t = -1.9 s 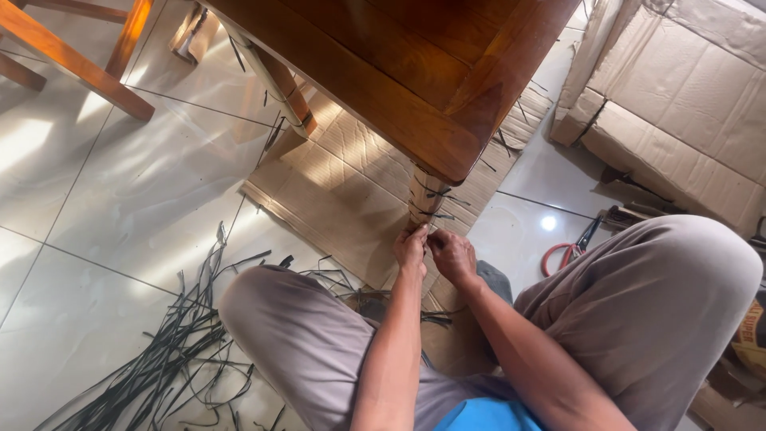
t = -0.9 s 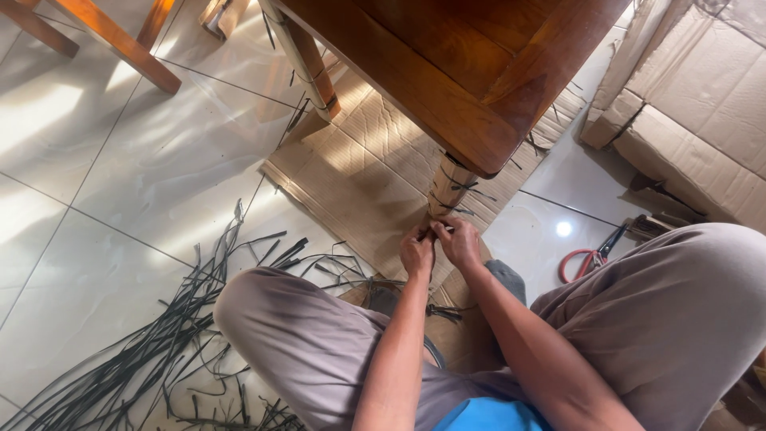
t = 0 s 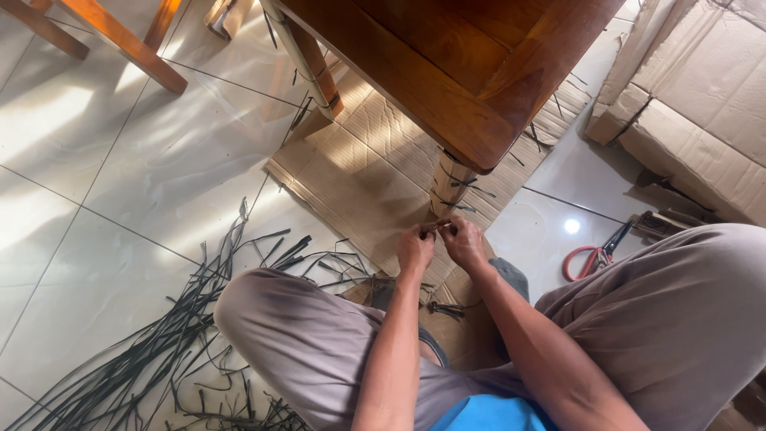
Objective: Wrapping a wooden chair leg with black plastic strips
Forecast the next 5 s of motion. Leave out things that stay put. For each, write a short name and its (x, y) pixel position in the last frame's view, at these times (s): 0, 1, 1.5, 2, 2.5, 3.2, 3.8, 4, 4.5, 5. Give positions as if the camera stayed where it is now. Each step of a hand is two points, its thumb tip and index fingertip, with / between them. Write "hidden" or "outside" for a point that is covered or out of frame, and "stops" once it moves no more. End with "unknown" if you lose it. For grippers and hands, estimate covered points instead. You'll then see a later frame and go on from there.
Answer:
black plastic strip: (434, 227) (437, 228) (439, 229) (438, 226) (445, 217) (443, 218) (443, 219) (446, 226) (450, 226) (443, 227)
left hand: (432, 234)/(430, 235) (428, 215)/(436, 219) (437, 228)/(436, 225) (439, 230)/(437, 227) (429, 220)/(427, 220) (433, 227)/(432, 221) (432, 227)/(434, 229) (442, 230)/(444, 223) (449, 230)/(448, 224) (442, 236)/(444, 230)
right hand: (438, 227)/(441, 227) (442, 226)/(444, 226) (446, 227)/(444, 220) (444, 230)/(444, 225) (458, 221)/(460, 218) (459, 219)/(462, 219) (455, 226)/(454, 222) (452, 230)/(453, 227) (454, 228)/(456, 224) (445, 222)/(447, 217)

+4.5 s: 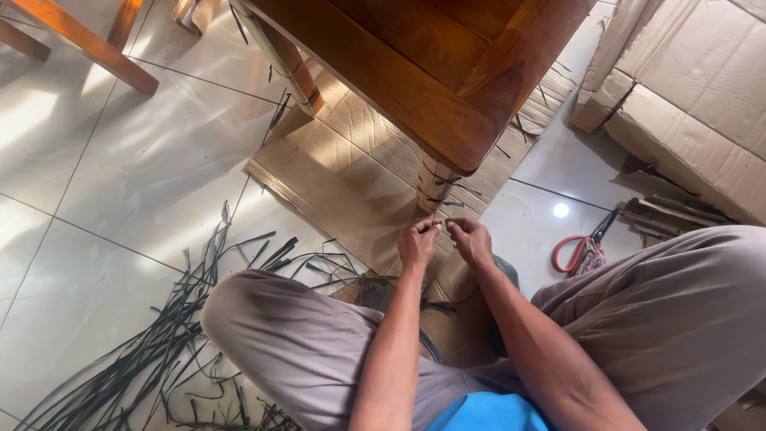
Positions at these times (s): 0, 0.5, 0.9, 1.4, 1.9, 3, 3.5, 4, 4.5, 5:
left hand: (440, 228)/(440, 221) (434, 234)/(436, 228) (434, 230)/(440, 224) (431, 217)/(429, 213) stops

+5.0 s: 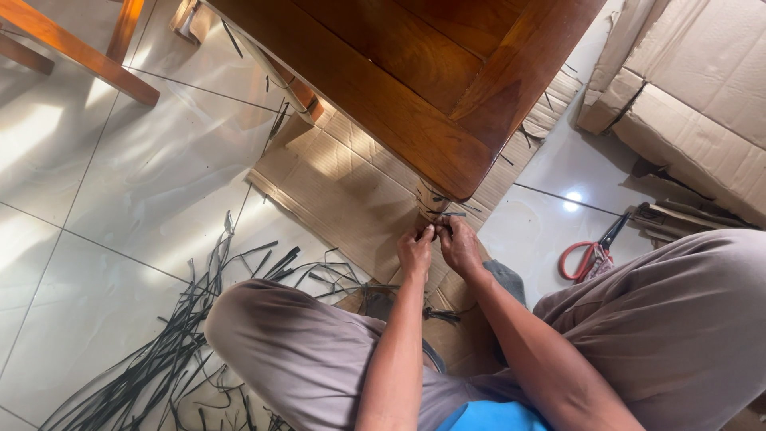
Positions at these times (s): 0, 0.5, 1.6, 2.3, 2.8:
left hand: (433, 228)/(431, 227) (432, 221)/(428, 223) (426, 221)/(427, 222) (433, 220)/(430, 217) (419, 210)/(415, 209)
right hand: (437, 227)/(440, 225) (438, 227)/(438, 222) (446, 231)/(452, 224) (447, 235)/(453, 228) (461, 227)/(465, 223)

